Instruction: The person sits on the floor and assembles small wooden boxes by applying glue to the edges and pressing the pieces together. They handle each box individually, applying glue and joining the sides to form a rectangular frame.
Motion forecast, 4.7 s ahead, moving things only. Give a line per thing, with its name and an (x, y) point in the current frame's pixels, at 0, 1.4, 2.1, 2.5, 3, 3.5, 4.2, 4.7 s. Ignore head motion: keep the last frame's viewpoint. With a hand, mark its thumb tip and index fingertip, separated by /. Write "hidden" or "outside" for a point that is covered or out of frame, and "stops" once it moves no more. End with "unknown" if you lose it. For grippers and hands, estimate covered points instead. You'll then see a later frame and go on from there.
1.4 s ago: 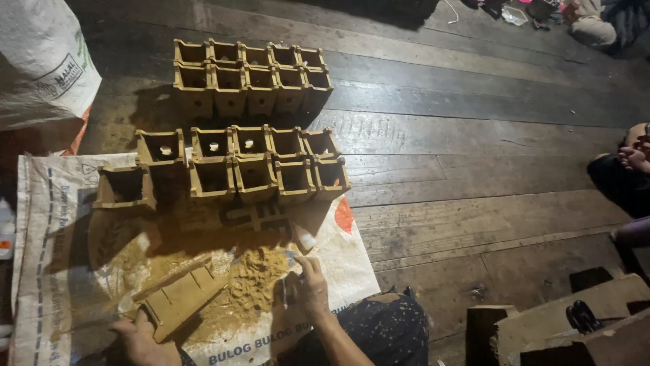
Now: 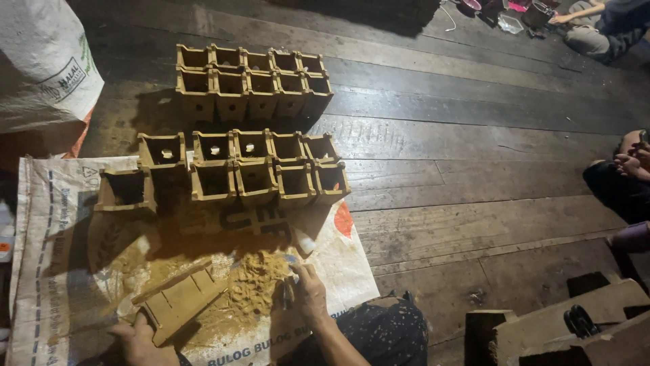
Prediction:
left hand: (101, 328)/(139, 317) (112, 325)/(143, 316) (102, 332)/(142, 313) (166, 360)/(119, 325) (161, 355)/(126, 325) (100, 332)/(135, 319) (99, 331)/(138, 302) (101, 332)/(137, 313)
right hand: (288, 277)/(290, 267) (286, 280)/(289, 268) (288, 280)/(288, 271) (284, 275)/(297, 288) (284, 277)/(290, 273) (281, 279)/(289, 269) (282, 281)/(289, 274) (281, 280)/(289, 278)

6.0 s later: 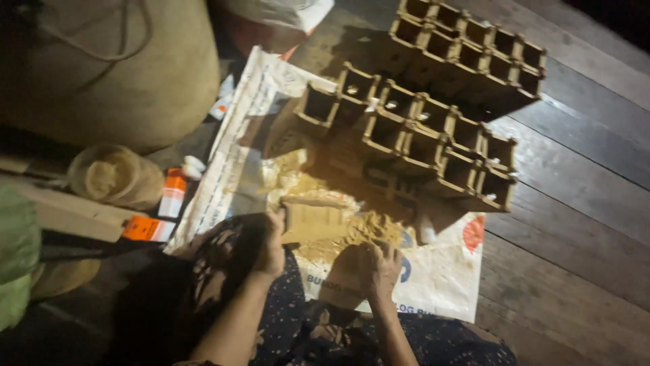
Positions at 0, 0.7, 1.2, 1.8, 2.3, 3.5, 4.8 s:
grooved wooden box: (315, 222) (335, 228) (326, 229) (322, 226) (329, 229) (342, 232) (337, 231)
left hand: (274, 214)/(293, 198) (292, 222)/(305, 211) (310, 212)/(305, 215) (285, 207)/(290, 206) (289, 211)/(297, 215) (307, 222)/(326, 207) (319, 226)/(316, 227)
right hand: (361, 254)/(365, 247) (374, 253)/(376, 246) (560, 206)/(620, 189) (475, 229)/(476, 217) (373, 264)/(375, 251) (380, 247)/(384, 238) (376, 250)/(381, 241)

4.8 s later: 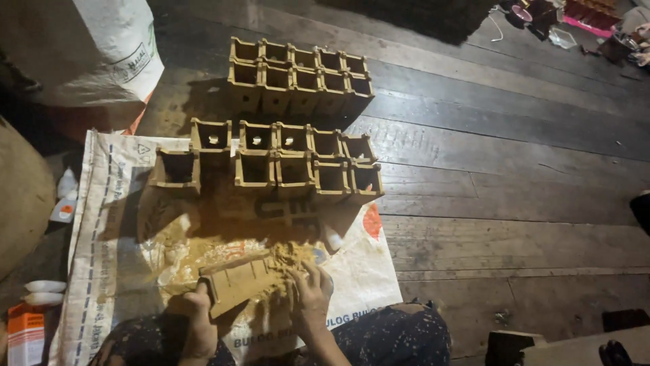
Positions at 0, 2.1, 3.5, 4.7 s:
small white glue bottle: (332, 238) (332, 238) hidden (262, 290)
left hand: (216, 289)/(217, 290) (202, 294)/(232, 272) (210, 300)/(238, 283) (206, 291)/(237, 293)
right hand: (289, 281)/(289, 271) (299, 269)/(303, 269) (310, 247)/(308, 242) (260, 297)/(264, 280)

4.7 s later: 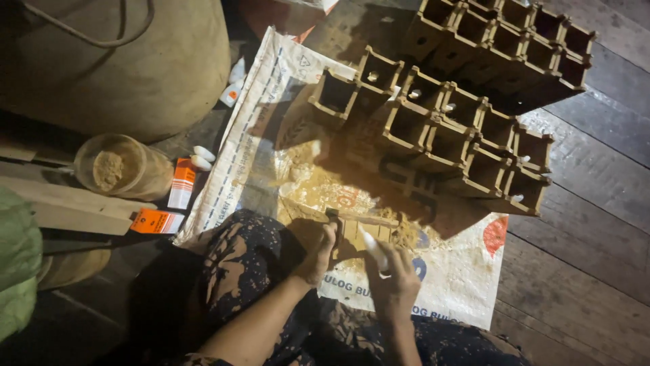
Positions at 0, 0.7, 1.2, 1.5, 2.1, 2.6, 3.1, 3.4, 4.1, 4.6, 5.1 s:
grooved wooden box: (364, 236) (365, 238) (366, 239) (366, 239) (367, 240) (359, 229) (330, 206) (332, 207) (332, 191) (307, 175) (331, 193)
small white glue bottle: (375, 250) (365, 248) (363, 250) (363, 251) (369, 250) (447, 247) (460, 252) stops
left hand: (329, 226)/(348, 239) (333, 226)/(357, 220) (330, 230)/(341, 217) (334, 231)/(344, 237) (335, 229)/(341, 242) (323, 217)/(329, 235) (285, 208)/(298, 197) (288, 206)/(313, 188) (319, 208)/(304, 181) (278, 184)/(283, 166) (302, 186)/(308, 173)
right hand: (368, 254)/(379, 242) (361, 246)/(369, 238) (360, 247)/(366, 239) (362, 247)/(366, 240) (366, 247)/(371, 241) (440, 246)/(450, 245) (416, 249)/(434, 243) (390, 251)/(402, 239) (400, 251)/(408, 241) (317, 256)/(327, 230) (390, 240)/(387, 233)

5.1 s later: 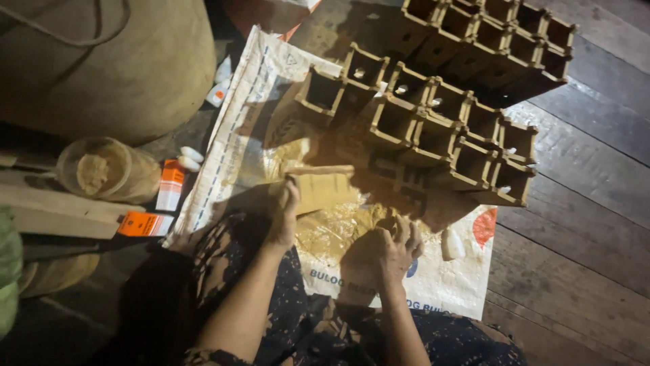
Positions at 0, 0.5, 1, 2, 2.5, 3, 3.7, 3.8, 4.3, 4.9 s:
grooved wooden box: (321, 189) (345, 212) (349, 215) (350, 219) (350, 219) (351, 223) stops
left hand: (290, 183)/(297, 169) (319, 205)/(323, 194) (322, 210)/(330, 198) (320, 211)/(338, 198) (311, 211)/(332, 196) (315, 211)/(336, 201) (312, 213)/(333, 200) (313, 212)/(338, 198) (311, 209)/(340, 194) (320, 212)/(352, 210)
right hand: (383, 235)/(379, 228) (380, 239)/(384, 236) (366, 244)/(371, 240) (371, 242)/(380, 234) (372, 243)/(383, 234) (364, 248)/(380, 236) (364, 246)/(386, 232) (361, 249)/(386, 232) (362, 252)/(389, 229) (359, 246)/(389, 225)

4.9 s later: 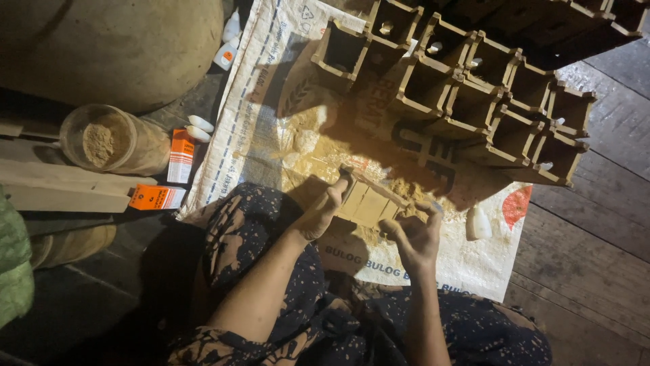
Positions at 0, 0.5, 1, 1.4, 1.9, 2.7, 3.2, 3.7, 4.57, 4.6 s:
grooved wooden box: (370, 201) (369, 198) (366, 191) (369, 193) (371, 196) (372, 196) (370, 194) (358, 181) (367, 187) (367, 187)
left hand: (340, 189)/(375, 185) (339, 180)/(368, 166) (326, 174)/(357, 156) (332, 184)/(355, 164) (335, 187)/(364, 164) (347, 189)/(359, 168) (344, 188)/(356, 169) (322, 165)/(350, 146) (328, 177)/(351, 159) (328, 177)/(351, 160)
right hand: (381, 223)/(414, 202) (408, 214)/(411, 206) (404, 217)/(403, 217) (383, 219)/(387, 217) (386, 220)/(397, 215) (385, 225)/(402, 212) (388, 225)/(406, 208) (391, 233)/(389, 221) (383, 212)/(379, 215) (380, 211)/(377, 213)

